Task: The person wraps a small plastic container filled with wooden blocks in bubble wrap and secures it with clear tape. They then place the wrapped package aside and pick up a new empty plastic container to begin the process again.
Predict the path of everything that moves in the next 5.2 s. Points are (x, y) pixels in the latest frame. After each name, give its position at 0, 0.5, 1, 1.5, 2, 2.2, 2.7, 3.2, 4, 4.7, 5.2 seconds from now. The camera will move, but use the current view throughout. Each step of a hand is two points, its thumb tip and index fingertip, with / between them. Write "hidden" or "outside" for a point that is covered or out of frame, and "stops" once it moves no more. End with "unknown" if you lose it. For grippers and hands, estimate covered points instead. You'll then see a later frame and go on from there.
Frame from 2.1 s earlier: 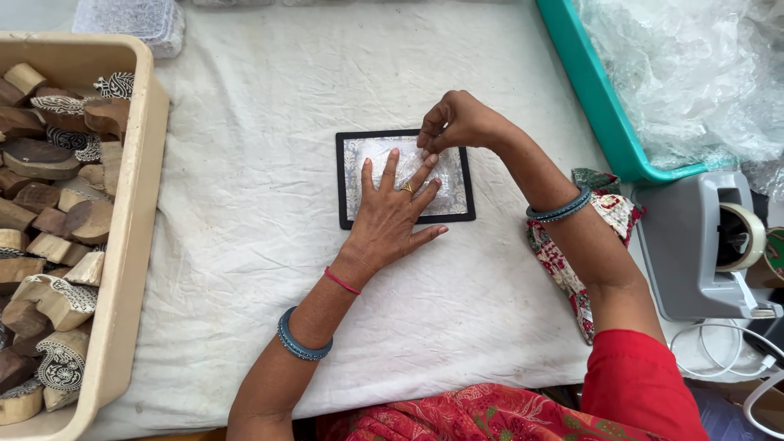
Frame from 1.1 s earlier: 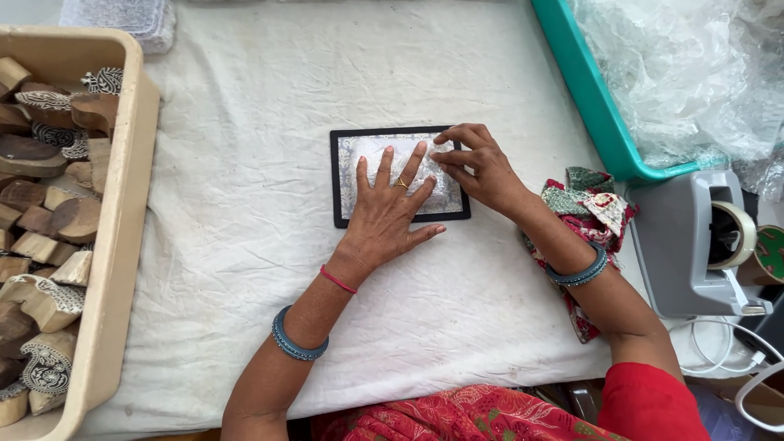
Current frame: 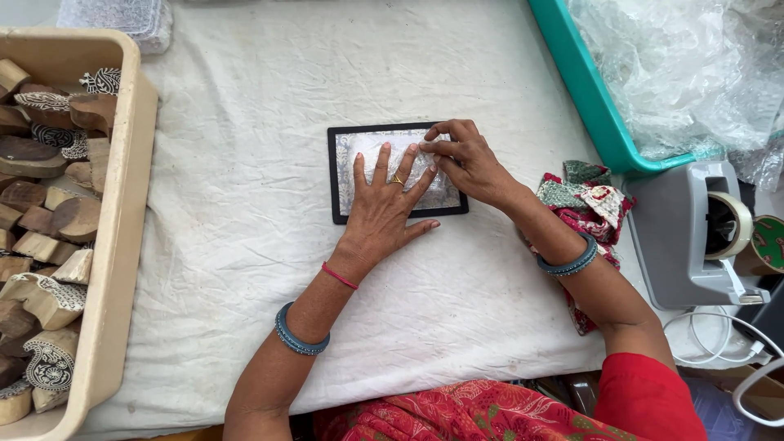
bubble-wrapped plastic container: (396, 169) (408, 174) (420, 174) (420, 176) (420, 173) (421, 174) (418, 174) (406, 178) (399, 174) stops
strip of clear tape: hidden hidden hidden (763, 287) outside outside (778, 318) (623, 247) (415, 153) (415, 156) (420, 157)
left hand: (440, 227)/(435, 170) (446, 225)/(443, 170) (448, 231)/(447, 182) (436, 207)/(445, 185) (434, 207)/(443, 186) (434, 207)/(443, 186) (432, 205)/(440, 185) stops
right hand: (431, 160)/(420, 150) (539, 183)/(534, 169) outside (783, 302)/(774, 299) outside outside outside (631, 238)/(628, 240) (417, 146)/(430, 155) (421, 151)/(435, 152) (421, 153)/(436, 154)

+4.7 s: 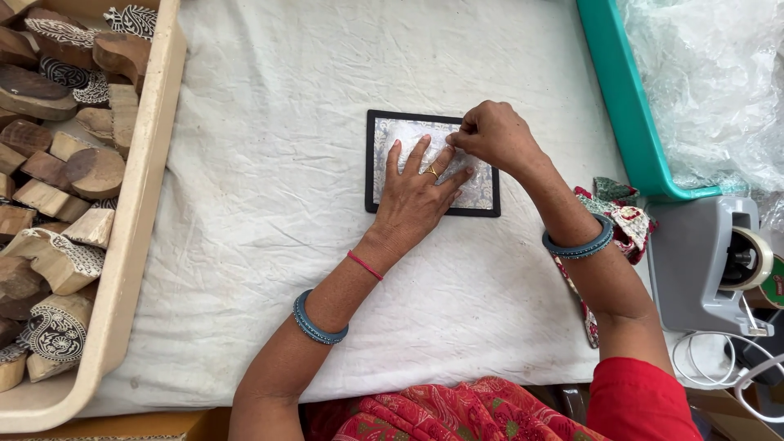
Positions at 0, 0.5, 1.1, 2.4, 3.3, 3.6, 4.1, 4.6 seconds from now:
bubble-wrapped plastic container: (431, 160) (431, 161) (431, 160) (446, 167) (441, 164) (435, 164) stops
strip of clear tape: hidden hidden hidden (765, 321) (750, 336) (753, 345) (478, 169) (460, 165)
right hand: (453, 140)/(466, 144) (456, 142)/(470, 146) (473, 153)/(495, 149) (780, 329)/(775, 330) (760, 351)/(759, 352) (759, 361)/(759, 371) (482, 164)/(483, 165) (463, 162)/(470, 163)

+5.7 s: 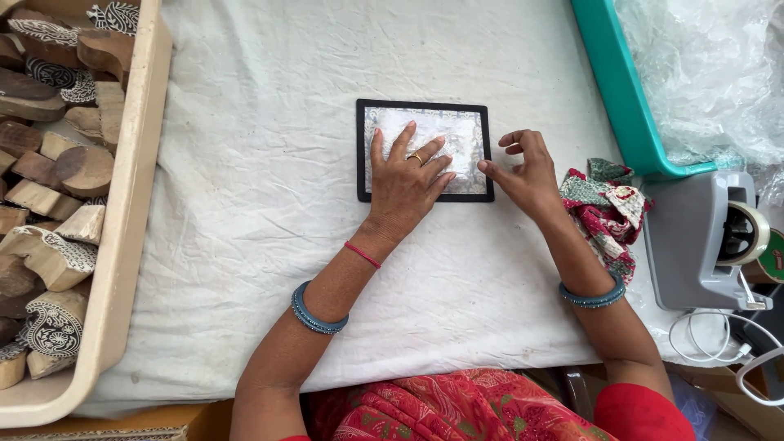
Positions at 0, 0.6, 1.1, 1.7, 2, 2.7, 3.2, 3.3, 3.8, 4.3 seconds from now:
bubble-wrapped plastic container: (421, 147) (427, 151) (422, 147) (425, 149) (424, 147) (424, 146) (427, 148) (427, 149) (433, 155) (446, 154)
left hand: (452, 177)/(447, 162) (396, 144)/(381, 107) (373, 135)/(380, 122) (380, 128)/(380, 122) (419, 146)/(409, 132) (384, 134)/(386, 121) (408, 147)/(411, 124) (410, 148)/(413, 126) (416, 162)/(413, 139) (425, 160)/(423, 137)
right hand: (476, 164)/(500, 149) (458, 187)/(455, 169) (456, 183)/(448, 168) (456, 184)/(455, 175) (454, 183)/(452, 174) (451, 184)/(429, 153) (451, 190)/(434, 138) (452, 190)/(439, 138) (683, 234)/(690, 223) outside/(783, 303)

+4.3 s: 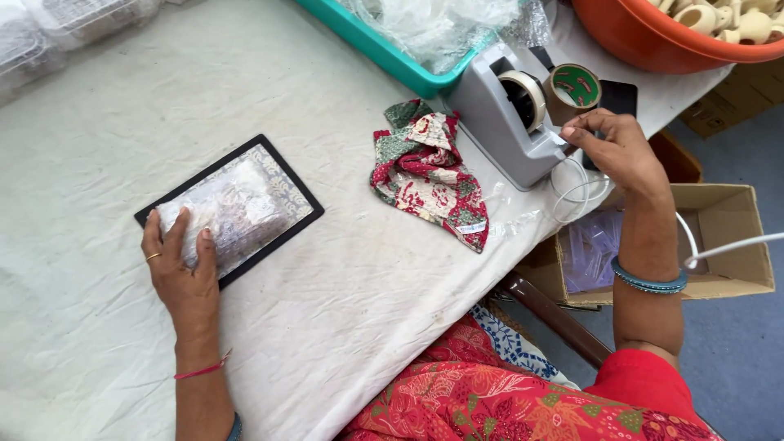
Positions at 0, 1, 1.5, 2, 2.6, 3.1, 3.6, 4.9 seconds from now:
bubble-wrapped plastic container: (225, 209) (219, 213) (214, 214) (208, 219) (206, 219) (203, 220) (206, 220) (205, 213)
strip of clear tape: (556, 138) (579, 160) (575, 145) (230, 225) (189, 212) (196, 217) (195, 220) hidden
left hand: (206, 231)/(189, 211) (202, 236)/(184, 216) (192, 237)/(171, 218) (193, 229)/(166, 210) (193, 228)/(168, 208) (193, 229)/(167, 209) (179, 220)/(172, 215) (133, 233)/(141, 235)
right hand: (568, 131)/(566, 132) (591, 164)/(590, 166) (593, 151)/(599, 151) (231, 227)/(242, 215) (191, 210)/(218, 200) (200, 213)/(216, 201) (201, 221)/(208, 188) (235, 188)/(253, 186)

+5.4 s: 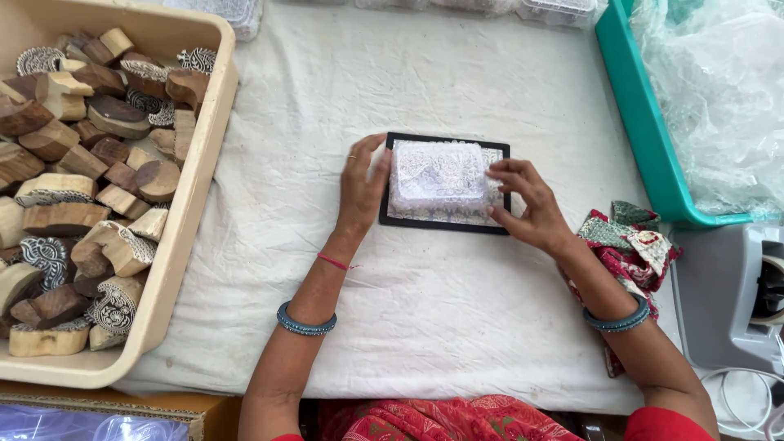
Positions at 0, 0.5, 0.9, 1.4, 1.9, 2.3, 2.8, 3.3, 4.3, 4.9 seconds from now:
bubble-wrapped plastic container: (439, 178) (442, 171) (445, 178) (444, 180) (442, 178) (434, 184) (433, 183) (425, 182) outside outside
left hand: (378, 148)/(383, 140) (430, 222)/(401, 144) (422, 218)/(398, 147) (417, 216)/(399, 153) (419, 218)/(405, 148) (419, 218)/(401, 146) (423, 221)/(402, 150) (422, 220)/(402, 152) (385, 154)/(380, 137) (389, 159)/(385, 142)
right hand: (495, 208)/(483, 176) (466, 222)/(467, 147) (468, 223)/(476, 146) (465, 224)/(471, 154) (459, 217)/(474, 153) (443, 224)/(446, 147) (439, 228)/(450, 142) (441, 224)/(447, 144) (319, 39)/outside (317, 36)/outside

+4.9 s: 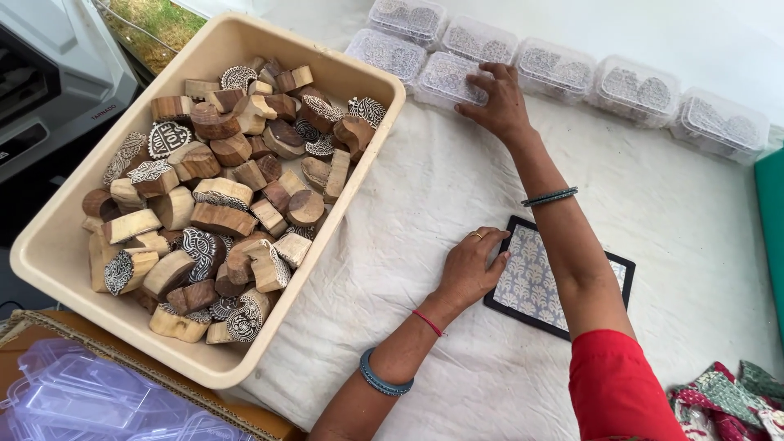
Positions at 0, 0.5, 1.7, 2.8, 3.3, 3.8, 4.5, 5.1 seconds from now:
bubble-wrapped plastic container: (453, 81) (478, 104) stops
empty clear plastic container with lid: hidden hidden hidden outside outside outside (576, 315) (581, 300)
left hand: (507, 254)/(506, 235) (506, 257)/(507, 241) (531, 294)/(534, 273) outside outside outside (546, 364)/(564, 372) (550, 272)/(546, 231)
right hand: (456, 111)/(469, 78) (457, 165)/(459, 122) outside unknown

